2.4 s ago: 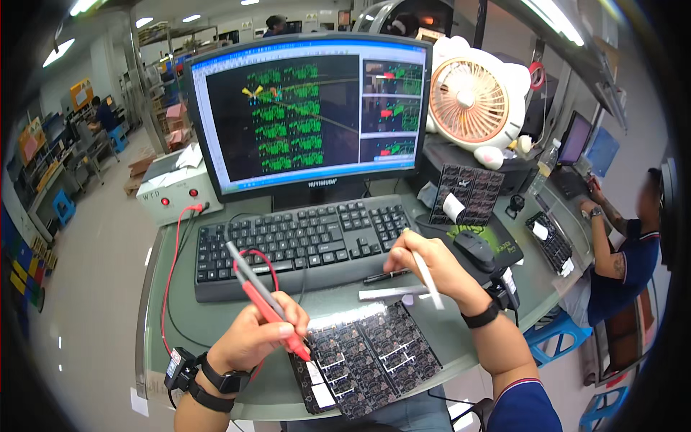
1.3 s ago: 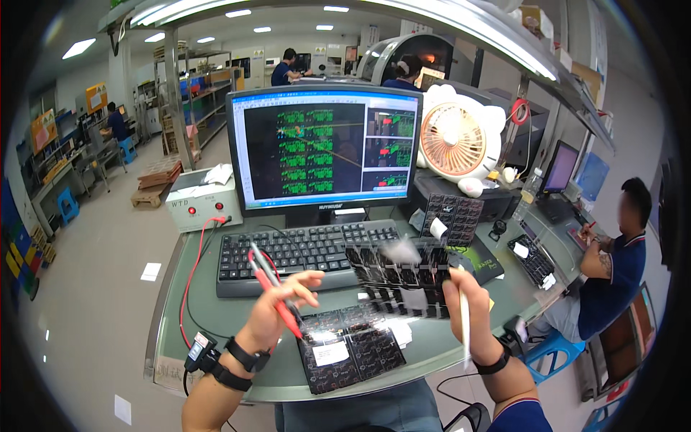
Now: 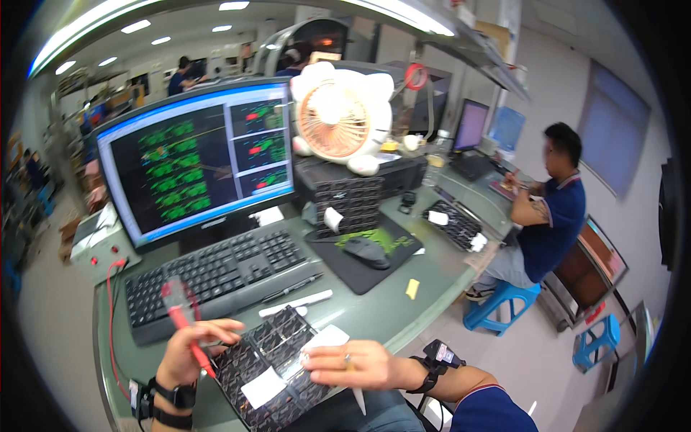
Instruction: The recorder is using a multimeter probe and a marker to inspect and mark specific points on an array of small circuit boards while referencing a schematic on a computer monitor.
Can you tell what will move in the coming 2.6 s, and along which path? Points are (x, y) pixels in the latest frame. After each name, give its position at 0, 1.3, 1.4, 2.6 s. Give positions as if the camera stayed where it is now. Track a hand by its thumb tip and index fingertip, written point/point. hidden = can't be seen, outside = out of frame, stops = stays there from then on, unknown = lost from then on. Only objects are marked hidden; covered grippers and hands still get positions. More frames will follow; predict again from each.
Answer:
red and grey test probes: (189, 333) (173, 317) (174, 316) (179, 316)
slim white pen-shaped knife: (355, 387) (405, 212) (399, 207) (454, 218)
black circuit board panel: (270, 369) (458, 222) (458, 222) hidden
black circuit board panel: (348, 206) (348, 206) (348, 206) (449, 220)
left hand: (201, 328)/(225, 339) (172, 307)/(190, 316) stops
right hand: (334, 378)/(317, 373) (402, 204)/(406, 192) (394, 197)/(398, 185) (455, 208)/(460, 199)

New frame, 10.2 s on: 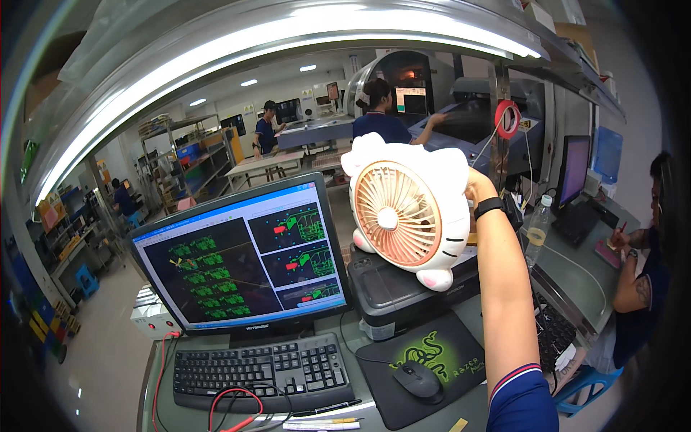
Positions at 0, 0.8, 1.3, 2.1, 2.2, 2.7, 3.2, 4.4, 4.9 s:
red and grey test probes: (246, 424) (246, 424) (246, 424) (234, 394) (208, 374) (189, 398) (185, 400) (185, 397) (213, 409)
slim white pen-shaped knife: (324, 421) (324, 421) (324, 421) (324, 421) (325, 422) (321, 415) (318, 407) (348, 406) outside
white and pink cat-shaped fan: (405, 212) (407, 213) (424, 197) (403, 212) stops
left hand: outside outside outside (237, 409)/(231, 401) (213, 387)/(221, 393) (193, 384)/(198, 407) (187, 386)/(193, 406) (191, 386)/(198, 405) (223, 420)/(230, 431)
right hand: (431, 167)/(423, 165) (433, 169)/(425, 167) (478, 167)/(470, 165) (348, 398)/(352, 394) (344, 405)/(346, 402) (357, 412)/(350, 408) (352, 407)/(345, 401) (360, 398)/(362, 394) outside

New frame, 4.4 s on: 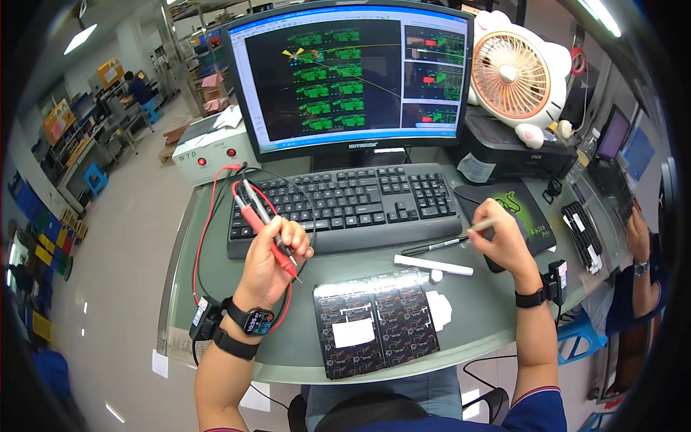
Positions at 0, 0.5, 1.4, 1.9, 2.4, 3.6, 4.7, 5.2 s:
red and grey test probes: (267, 232) (299, 251) (283, 246) (294, 257) (324, 286) (327, 281) (272, 239) (273, 238)
slim white pen-shaped knife: (478, 228) (415, 347) (469, 242) (476, 255) (462, 215) (460, 238) (453, 277) (420, 324)
left hand: (277, 216)/(282, 244) (311, 267)/(314, 284) (305, 239)/(317, 243) (331, 271)/(322, 263) (360, 311)/(353, 304) (361, 306)/(354, 301) (289, 234)/(299, 246) (291, 232)/(302, 244)
right hand: (472, 232)/(479, 225) (405, 370)/(396, 348) (456, 228)/(452, 212) (449, 238)/(454, 231) (444, 188)/(442, 185) (435, 215)/(436, 210) (426, 259)/(427, 250) (396, 341)/(387, 306)

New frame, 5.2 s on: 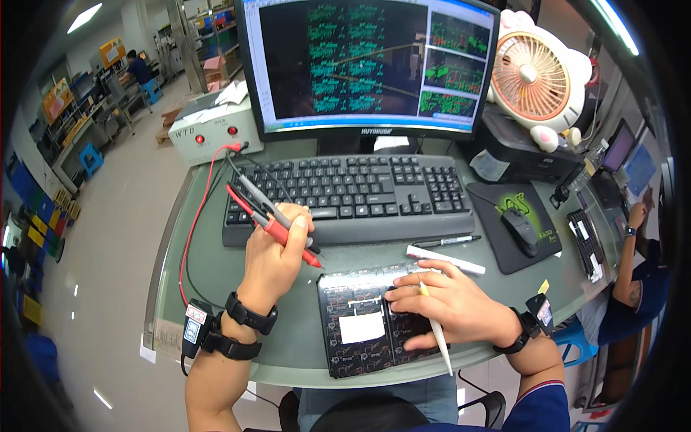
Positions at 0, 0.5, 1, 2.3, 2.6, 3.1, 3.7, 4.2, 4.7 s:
slim white pen-shaped knife: (436, 327) (424, 354) (412, 334) (393, 327) (387, 328) stops
right hand: (407, 344)/(400, 307) (401, 373)/(389, 335) (398, 323)/(384, 317) (358, 309)/(377, 305) (361, 308)/(372, 302) stops

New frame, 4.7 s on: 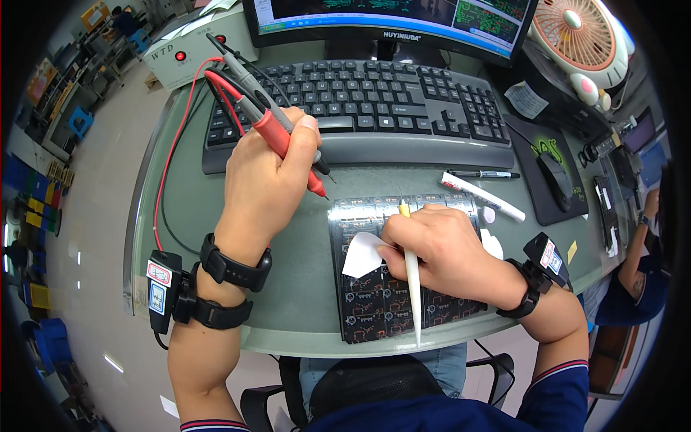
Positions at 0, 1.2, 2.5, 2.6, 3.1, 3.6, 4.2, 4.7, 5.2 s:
red and grey test probes: hidden (260, 131) (289, 156) (268, 152) (294, 146) (343, 201) (330, 197) (359, 237) (333, 192)
slim white pen-shaped knife: (412, 274) (416, 333) (563, 202) (528, 217) (568, 196) (551, 199) (548, 203) (548, 198) (552, 203)
black circuit board panel: (407, 269) (410, 260) (439, 156) (396, 165) (421, 268) stops
right hand: (387, 249)/(401, 246) (400, 329)/(394, 303) (526, 143)/(513, 106) (483, 179)/(471, 139) (557, 148)/(548, 147) (546, 171)/(554, 154) (544, 186)/(556, 165) stops

